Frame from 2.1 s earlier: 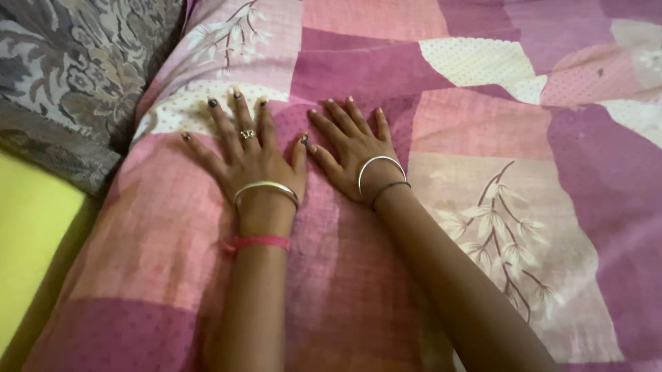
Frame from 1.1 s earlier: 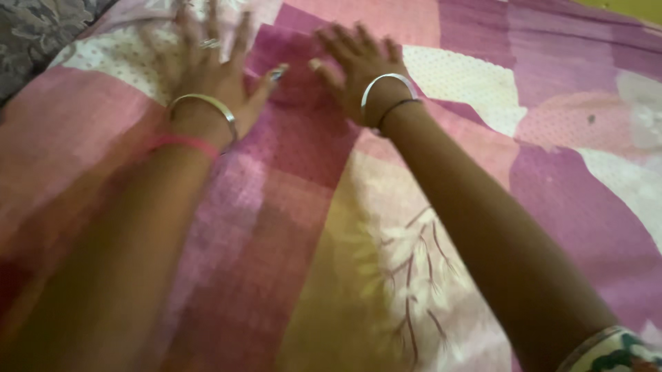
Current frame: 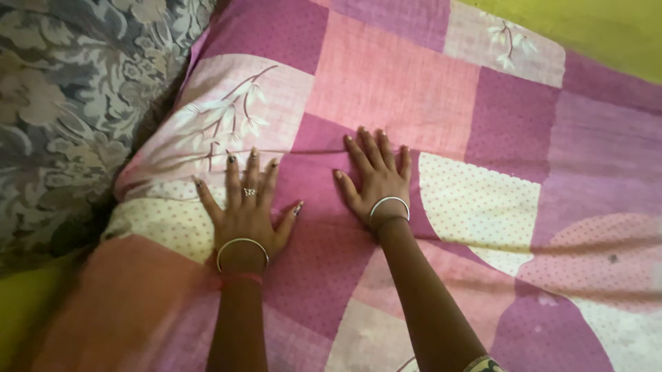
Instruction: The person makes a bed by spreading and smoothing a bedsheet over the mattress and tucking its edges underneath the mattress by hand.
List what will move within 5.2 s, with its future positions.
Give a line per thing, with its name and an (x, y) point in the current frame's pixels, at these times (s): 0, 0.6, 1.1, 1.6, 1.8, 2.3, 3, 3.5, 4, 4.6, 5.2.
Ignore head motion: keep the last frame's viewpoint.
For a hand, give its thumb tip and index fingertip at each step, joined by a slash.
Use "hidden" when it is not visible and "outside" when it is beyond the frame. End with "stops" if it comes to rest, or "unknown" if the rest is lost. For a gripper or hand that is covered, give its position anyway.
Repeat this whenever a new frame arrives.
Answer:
pink and purple patchwork bedsheet: (393, 196) (387, 197) (387, 178) (371, 155) (373, 146) (396, 137) (398, 122) (391, 121) (403, 130) (388, 146) (437, 144)
left hand: (299, 203)/(273, 159) (282, 196)/(257, 154) (245, 99)/(208, 47) (241, 99)/(208, 46) (241, 104)/(213, 49) outside outside outside outside outside outside
right hand: (338, 173)/(349, 135) (333, 166)/(342, 126) (311, 30)/outside outside outside outside outside outside outside outside outside

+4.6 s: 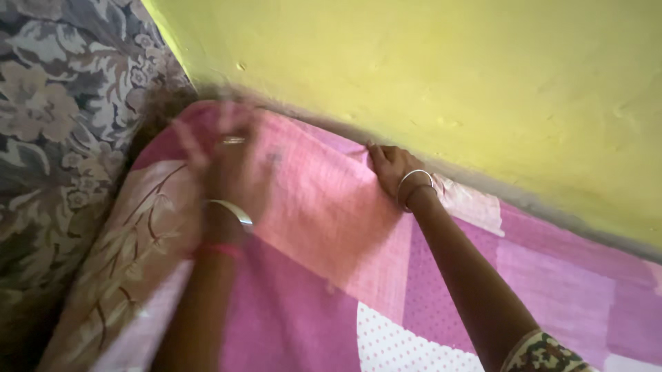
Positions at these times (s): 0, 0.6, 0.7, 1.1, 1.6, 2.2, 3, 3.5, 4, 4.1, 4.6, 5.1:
pink and purple patchwork bedsheet: (341, 263) (392, 267) (397, 273) (435, 302) (478, 328) outside outside outside outside outside outside outside
left hand: (278, 150)/(268, 103) (367, 179)/(362, 141) (370, 176)/(368, 138) (356, 161)/(353, 133) (508, 264)/(491, 206) (531, 325)/(494, 258) outside unknown
right hand: (372, 141)/(376, 160) (398, 149)/(384, 150) (450, 152)/(435, 152) (537, 199)/(525, 203) (548, 257)/(561, 224) (624, 341)/(632, 295) outside unknown

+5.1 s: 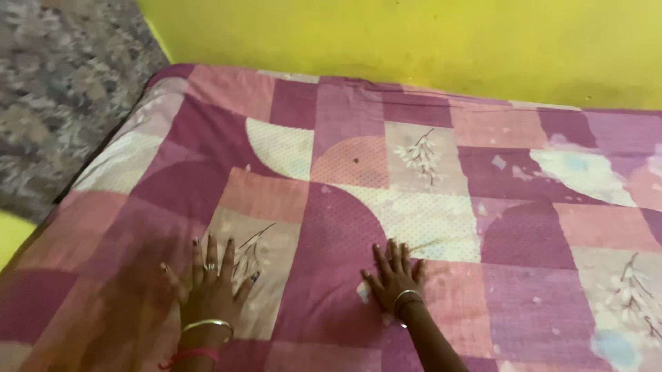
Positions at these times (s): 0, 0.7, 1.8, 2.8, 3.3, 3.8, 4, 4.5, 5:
pink and purple patchwork bedsheet: (346, 227) (300, 238) (166, 370) stops
left hand: (253, 277)/(230, 241) (52, 281)/outside unknown
right hand: (364, 274)/(377, 243) (337, 256)/(349, 222) unknown

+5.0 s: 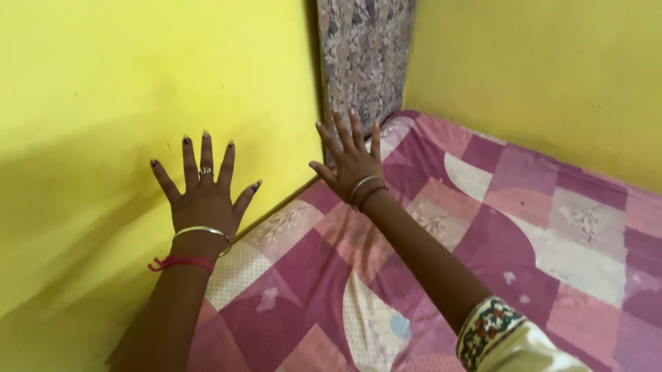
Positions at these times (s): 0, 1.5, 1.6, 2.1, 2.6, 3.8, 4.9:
pink and purple patchwork bedsheet: (434, 258) (434, 258) (434, 258) (434, 258) (434, 258) outside outside
left hand: (256, 187)/(231, 143) (211, 215)/(189, 158) (208, 220)/(186, 161) (219, 233)/(207, 174) (288, 279)/(286, 229) outside/(318, 348) outside
right hand: (311, 164)/(319, 124) (285, 181)/(303, 132) (292, 183)/(312, 137) (338, 228)/(370, 181) (389, 296)/(421, 257) outside outside

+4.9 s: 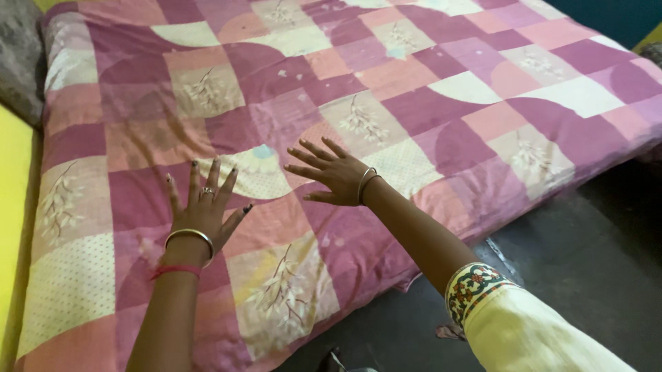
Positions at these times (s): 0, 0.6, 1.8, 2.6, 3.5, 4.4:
left hand: (248, 209)/(235, 168) (354, 109)/(334, 68) outside outside (521, 3)/outside (564, 48)/(549, 19)
right hand: (305, 198)/(286, 166) (404, 110)/(393, 76) (504, 11)/outside outside outside (572, 56)/(556, 28)

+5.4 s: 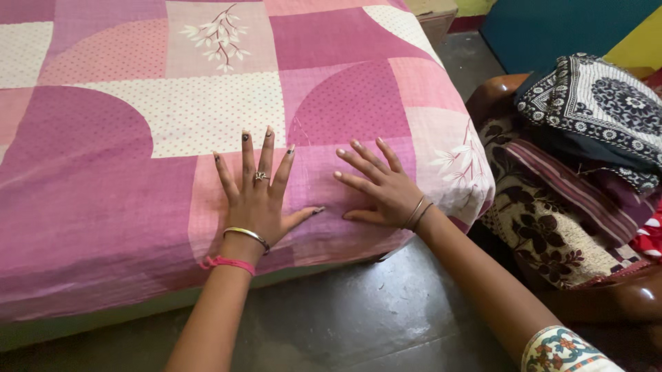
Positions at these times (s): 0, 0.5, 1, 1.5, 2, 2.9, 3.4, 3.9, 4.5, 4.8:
pink and purple patchwork bedsheet: (228, 134) (220, 133) (235, 124) (283, 107) (259, 110) (325, 97) (341, 82) (327, 84) (326, 100) (321, 100)
mattress: hidden (232, 154) (257, 154) (279, 141) (279, 150) (320, 133) (337, 102) (326, 113) (330, 132) (320, 129)
left hand: (318, 213)/(290, 145) (318, 199)/(312, 165) (298, 187)/(330, 130) (281, 159)/(315, 101) (283, 196)/(305, 174) (216, 58)/(267, 81) (200, 36)/(265, 74) (210, 17)/(277, 64) (281, 153)/(321, 98) (290, 136)/(322, 84)
right hand: (347, 216)/(335, 172) (351, 179)/(335, 174) (342, 143)/(315, 143) (327, 197)/(295, 179) (328, 212)/(298, 203) (428, 180)/(398, 166) (443, 170)/(413, 156) (458, 143)/(450, 131) (422, 139)/(430, 109) (378, 156)/(392, 136)

